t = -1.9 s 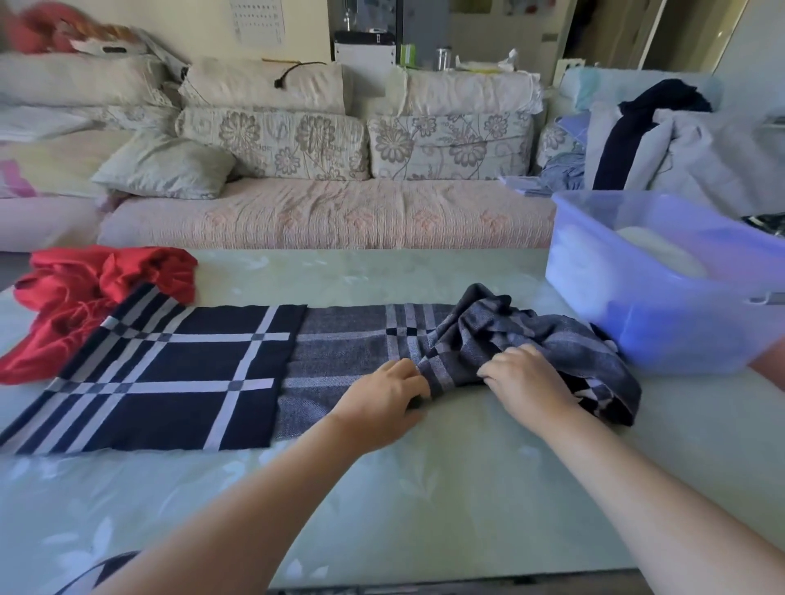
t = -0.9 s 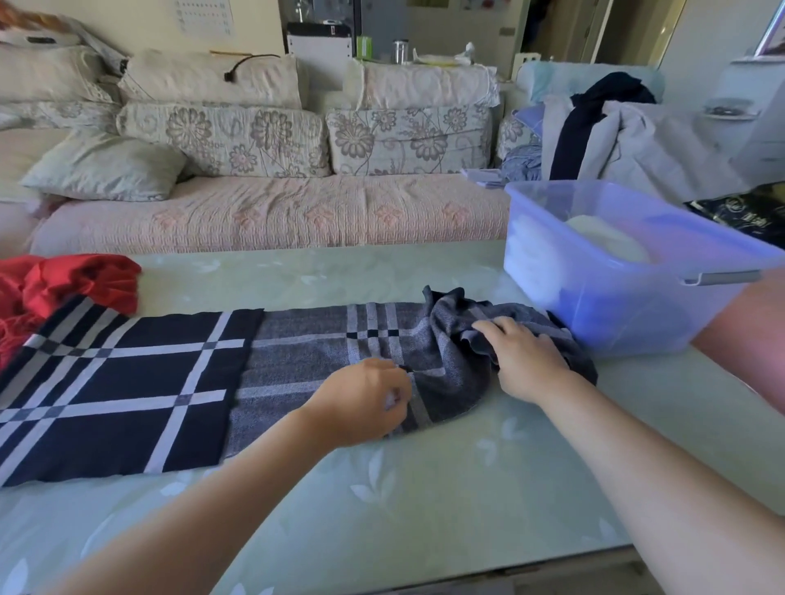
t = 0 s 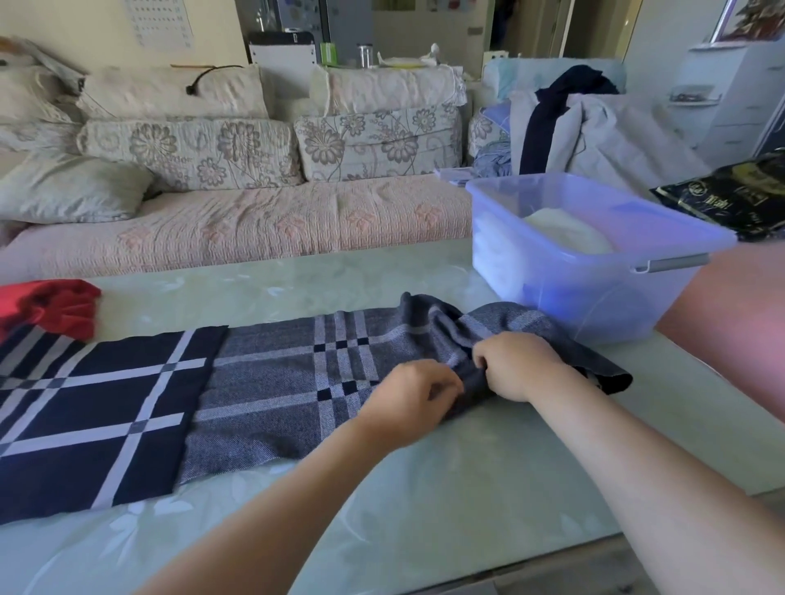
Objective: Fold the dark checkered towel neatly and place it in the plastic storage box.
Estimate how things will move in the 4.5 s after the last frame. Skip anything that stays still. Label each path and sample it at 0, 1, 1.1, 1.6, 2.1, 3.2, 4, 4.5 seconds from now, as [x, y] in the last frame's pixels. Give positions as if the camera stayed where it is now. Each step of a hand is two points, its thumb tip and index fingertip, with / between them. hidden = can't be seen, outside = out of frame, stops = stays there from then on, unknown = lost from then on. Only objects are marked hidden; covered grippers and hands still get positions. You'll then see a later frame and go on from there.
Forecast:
dark checkered towel: [300, 380] [336, 392] [324, 383] [270, 382] [241, 392] [211, 406] [399, 366] [419, 374]
left hand: [449, 389]/[459, 391] [347, 332]/[354, 324] [309, 344]/[322, 340] [240, 440]/[238, 384] outside outside/[28, 365] [369, 334]/[377, 324] [322, 361]/[344, 355]
right hand: [495, 366]/[478, 368] [391, 336]/[397, 309] [362, 344]/[365, 320] [267, 428]/[273, 381] [93, 397]/[79, 378] [142, 299]/[129, 308] [404, 288]/[387, 295] [407, 329]/[405, 319]

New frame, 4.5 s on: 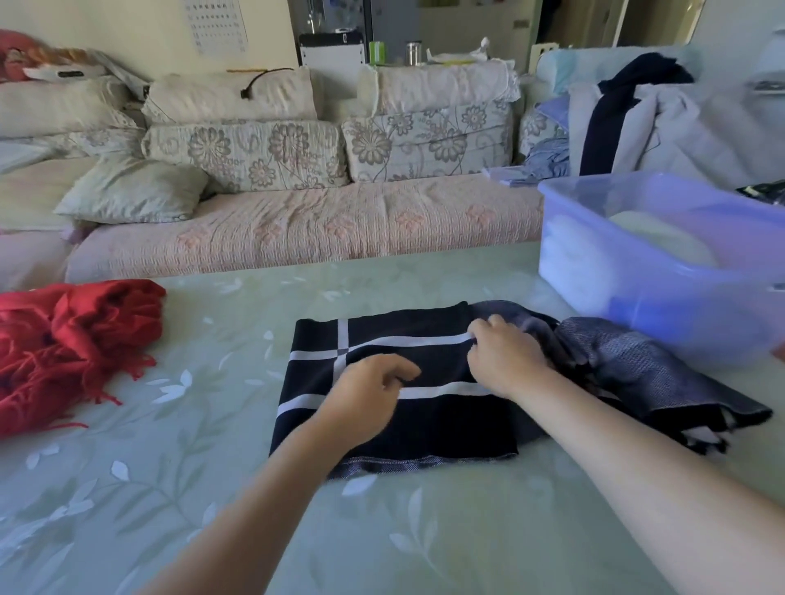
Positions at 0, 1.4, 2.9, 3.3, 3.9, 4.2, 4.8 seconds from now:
dark checkered towel: [491, 393] [482, 384] [303, 425] [254, 397] [295, 425] [321, 421] [316, 405]
left hand: [394, 376]/[418, 371] [341, 397]/[329, 361] [106, 425]/[135, 412] [28, 439]/[33, 412] [164, 407]/[142, 368] [305, 401]/[302, 356] [409, 365]/[422, 357]
right hand: [480, 343]/[475, 332] [450, 371]/[457, 338] [205, 327]/[198, 326] [111, 378]/[85, 343] [222, 377]/[239, 343] [354, 369]/[361, 345] [519, 387]/[512, 383]

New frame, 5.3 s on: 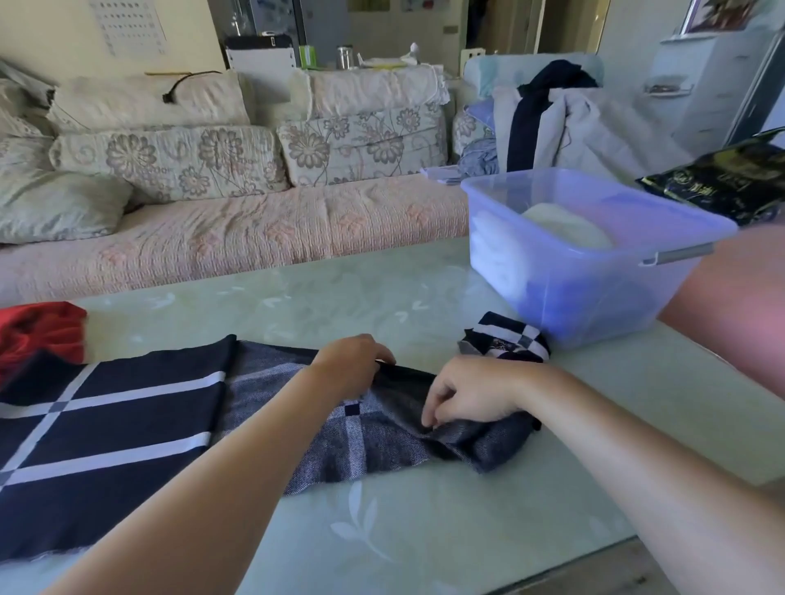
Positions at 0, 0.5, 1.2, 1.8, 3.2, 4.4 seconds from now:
dark checkered towel: [264, 411] [264, 410] [282, 400] [288, 411] [299, 391] [299, 409]
left hand: [372, 363]/[394, 358] [388, 367]/[393, 358] [403, 337]/[401, 307] [494, 420]/[477, 405] [432, 358]/[424, 329] [460, 413]/[442, 365]
right hand: [437, 412]/[425, 422] [441, 382]/[441, 370] [423, 342]/[422, 314] [515, 365]/[504, 346] [464, 311]/[470, 291] [518, 392]/[509, 396]

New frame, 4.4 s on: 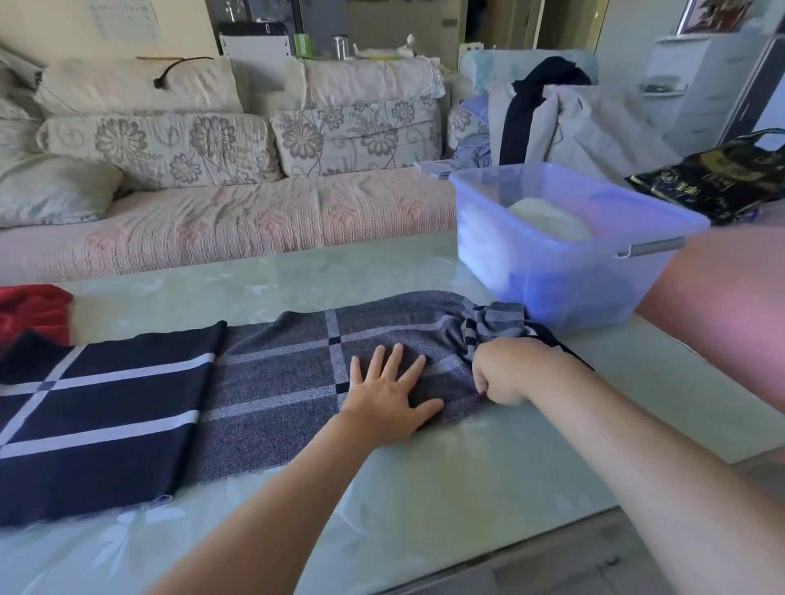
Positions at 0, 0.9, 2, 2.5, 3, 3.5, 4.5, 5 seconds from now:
dark checkered towel: [282, 393] [273, 392] [233, 402] [181, 407] [216, 404] [346, 378] [402, 372] [391, 365]
left hand: [439, 398]/[423, 352] [368, 356]/[361, 326] [50, 420]/[45, 391] outside outside/[18, 400] [252, 357]/[283, 330] [276, 392]/[294, 378] [241, 401]/[252, 375]
right hand: [495, 379]/[486, 383] [388, 347]/[402, 316] [99, 380]/[88, 356] outside [100, 343]/[88, 348] [333, 305]/[302, 303] [402, 361]/[376, 347] [393, 449]/[366, 393]

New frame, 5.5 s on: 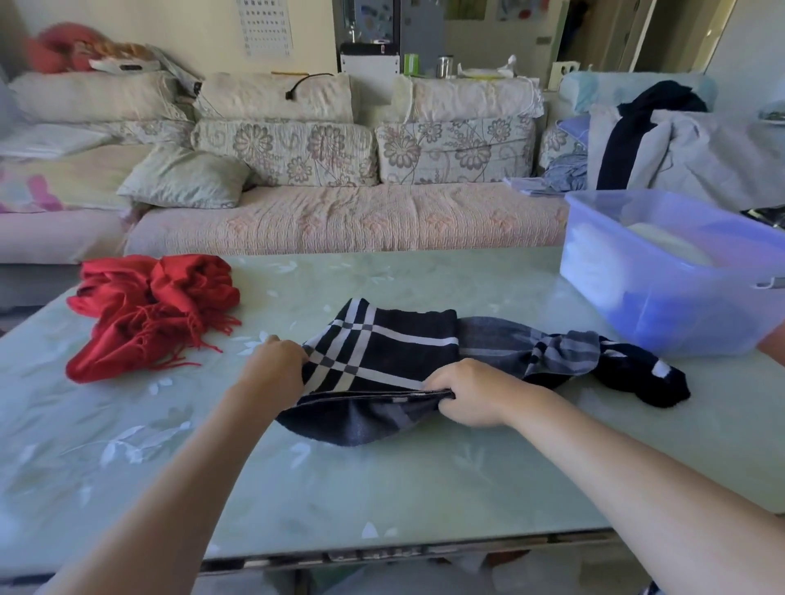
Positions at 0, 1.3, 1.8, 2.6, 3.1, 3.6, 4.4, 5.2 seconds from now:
dark checkered towel: [429, 366] [412, 399] [318, 398] [319, 394] [355, 400] [393, 399] [447, 386] [450, 395]
left hand: [283, 374]/[303, 369] [334, 362]/[355, 338] [247, 364]/[258, 338] [405, 399]/[389, 363] [570, 408]/[538, 402] [555, 400]/[574, 412] [600, 344]/[605, 349] [581, 333]/[591, 342]
right hand: [448, 405]/[427, 407] [377, 373]/[348, 360] [347, 380]/[327, 364] [477, 369]/[501, 346] [614, 381]/[578, 350] [662, 413]/[685, 407] [710, 360]/[714, 359] [630, 370]/[632, 354]

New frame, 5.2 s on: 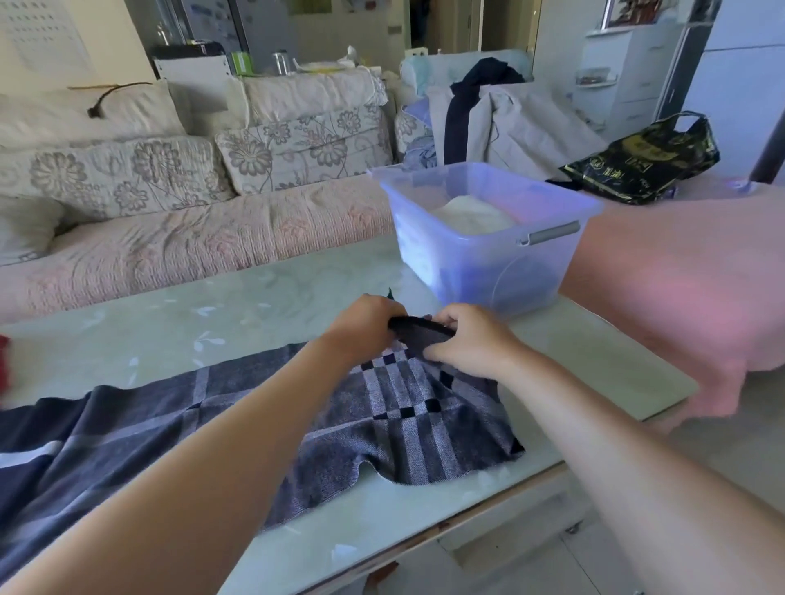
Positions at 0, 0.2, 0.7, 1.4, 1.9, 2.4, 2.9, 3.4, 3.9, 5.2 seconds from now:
dark checkered towel: [251, 436] [209, 452] [84, 493] [9, 523] [36, 511] [62, 504] [142, 485] [154, 476] [142, 477] [107, 489]
left hand: [386, 327]/[396, 333] [304, 308]/[325, 304] [149, 448]/[200, 424] [181, 454]/[181, 459] [174, 541]/[175, 534] [214, 440]/[214, 463] [244, 387]/[245, 363] [244, 382]/[243, 351] outside outside
right hand: [426, 355]/[429, 337] [381, 367]/[399, 367] [239, 409]/[227, 408] [211, 524]/[232, 453] [369, 469]/[273, 443] [310, 428]/[316, 433] [364, 348]/[368, 339] [387, 330]/[386, 314] [107, 398]/[96, 389] outside

